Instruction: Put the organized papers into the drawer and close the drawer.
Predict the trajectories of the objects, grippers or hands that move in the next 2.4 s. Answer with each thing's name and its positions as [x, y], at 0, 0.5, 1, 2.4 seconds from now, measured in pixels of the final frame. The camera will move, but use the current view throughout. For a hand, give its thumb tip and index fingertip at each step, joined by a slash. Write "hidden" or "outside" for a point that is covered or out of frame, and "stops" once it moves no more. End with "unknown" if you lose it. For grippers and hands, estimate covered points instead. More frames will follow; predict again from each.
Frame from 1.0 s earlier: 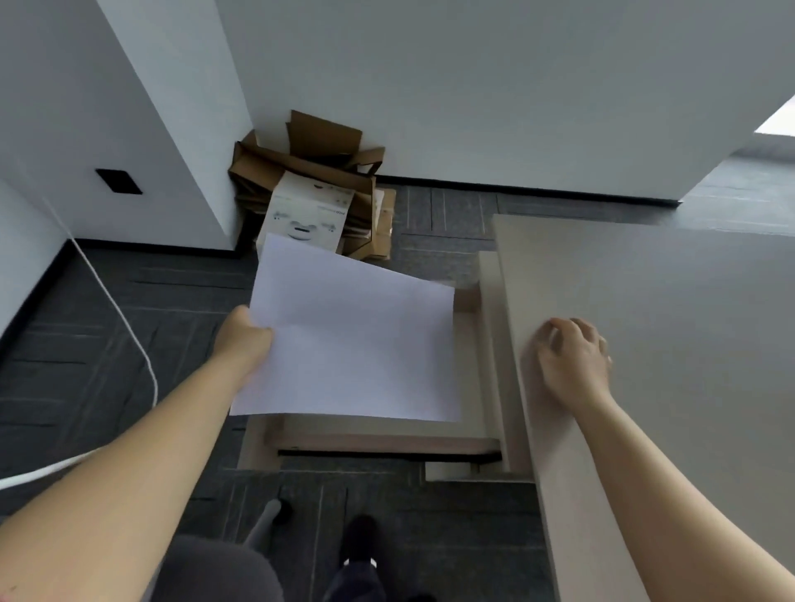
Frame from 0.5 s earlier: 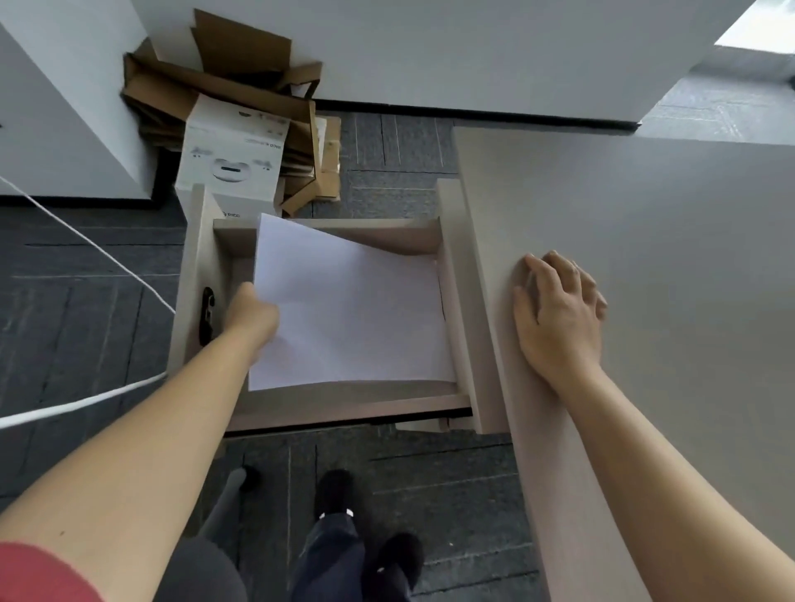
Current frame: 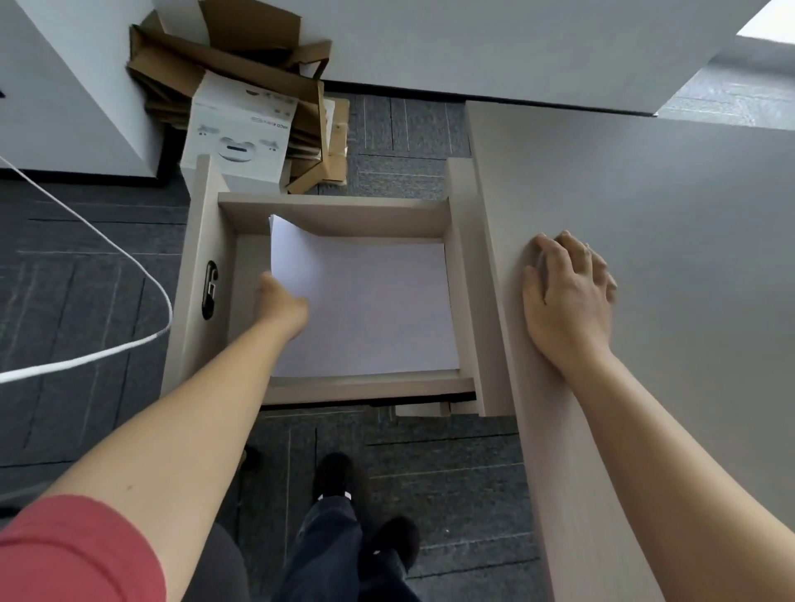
stack of white papers: [363, 305] [381, 377] [381, 377] hidden
light wooden drawer with black lock: [330, 299] [330, 299] [362, 307] [470, 293]
left hand: [298, 300]/[265, 276] [249, 306]/[182, 280] [266, 311]/[254, 313] [478, 289]/[490, 309]
right hand: [530, 266]/[538, 233] [529, 286]/[533, 250] [537, 296]/[539, 261] [593, 330]/[590, 293]

